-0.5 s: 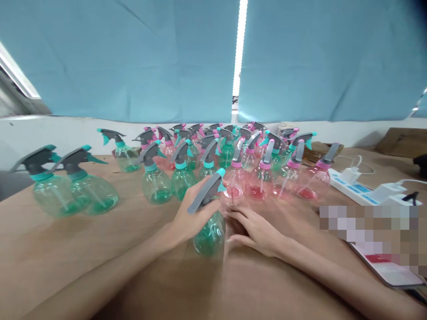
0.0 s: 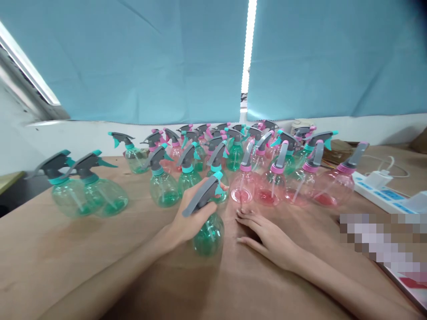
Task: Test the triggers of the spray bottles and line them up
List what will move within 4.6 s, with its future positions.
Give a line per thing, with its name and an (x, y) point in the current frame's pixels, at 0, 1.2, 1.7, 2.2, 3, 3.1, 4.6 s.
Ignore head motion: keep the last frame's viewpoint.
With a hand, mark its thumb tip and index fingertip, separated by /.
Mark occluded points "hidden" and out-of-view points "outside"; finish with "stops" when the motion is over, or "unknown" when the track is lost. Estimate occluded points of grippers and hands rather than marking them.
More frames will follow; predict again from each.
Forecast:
left hand: (214, 204)/(224, 193) (214, 203)/(225, 188) (219, 200)/(227, 183) (218, 201)/(226, 187) stops

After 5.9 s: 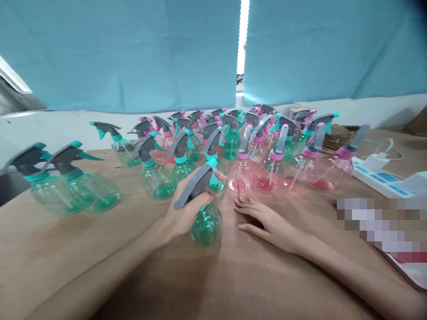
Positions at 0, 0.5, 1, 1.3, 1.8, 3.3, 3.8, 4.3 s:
left hand: (212, 194)/(221, 179) (212, 196)/(219, 188) (211, 196)/(216, 191) (211, 195)/(220, 187) (214, 196)/(227, 173) (213, 200)/(223, 188) unknown

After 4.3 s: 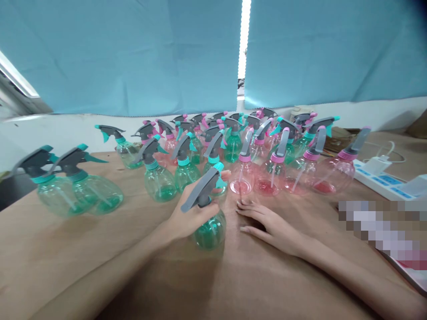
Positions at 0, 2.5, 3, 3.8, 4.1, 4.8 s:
green spray bottle with grey trigger head: (208, 216) hidden (210, 216) (209, 215) (180, 226) (116, 200)
right hand: (244, 231)/(235, 212) (243, 231)/(235, 211) (242, 231)/(234, 211) (235, 231)/(225, 225) (215, 237)/(205, 234) (150, 191)/(163, 167)

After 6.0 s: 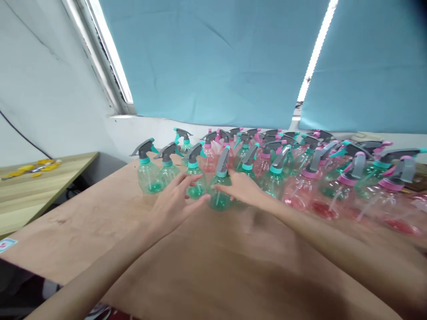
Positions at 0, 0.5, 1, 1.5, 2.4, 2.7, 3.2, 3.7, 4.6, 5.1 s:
green spray bottle with grey trigger head: (221, 183) (271, 228) (295, 231) (299, 223) (299, 224) (299, 223) (297, 223) (297, 223) (299, 223) (301, 223)
left hand: (208, 195)/(203, 177) (300, 223)/(285, 185) (325, 214)/(333, 204) (316, 204)/(319, 203) (315, 207)/(317, 208) (316, 207)/(325, 202) (320, 208)/(328, 196) (317, 210)/(327, 196) (319, 208)/(324, 199) (317, 207)/(324, 207)
right hand: (213, 186)/(222, 175) (261, 242)/(265, 218) (307, 273)/(296, 221) (311, 257)/(300, 219) (312, 255)/(302, 218) (312, 253)/(303, 217) stops

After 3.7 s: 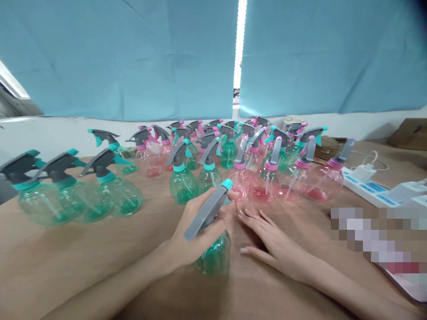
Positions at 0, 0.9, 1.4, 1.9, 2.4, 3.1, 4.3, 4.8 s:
green spray bottle with grey trigger head: (211, 237) (212, 237) (213, 238) (213, 238) (214, 236) (209, 224) stops
left hand: (225, 221)/(236, 200) (225, 218)/(232, 205) (224, 217)/(230, 216) (223, 216)/(230, 211) (224, 215)/(233, 203) (217, 208)/(229, 190) (217, 206)/(223, 202) (217, 206)/(222, 206)

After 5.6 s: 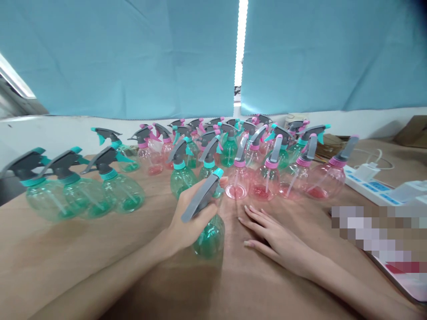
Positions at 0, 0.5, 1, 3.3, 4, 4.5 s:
left hand: (216, 203)/(224, 190) (219, 198)/(224, 188) (220, 207)/(222, 205) (220, 211)/(225, 183) (220, 213)/(229, 183) (219, 211)/(220, 199)

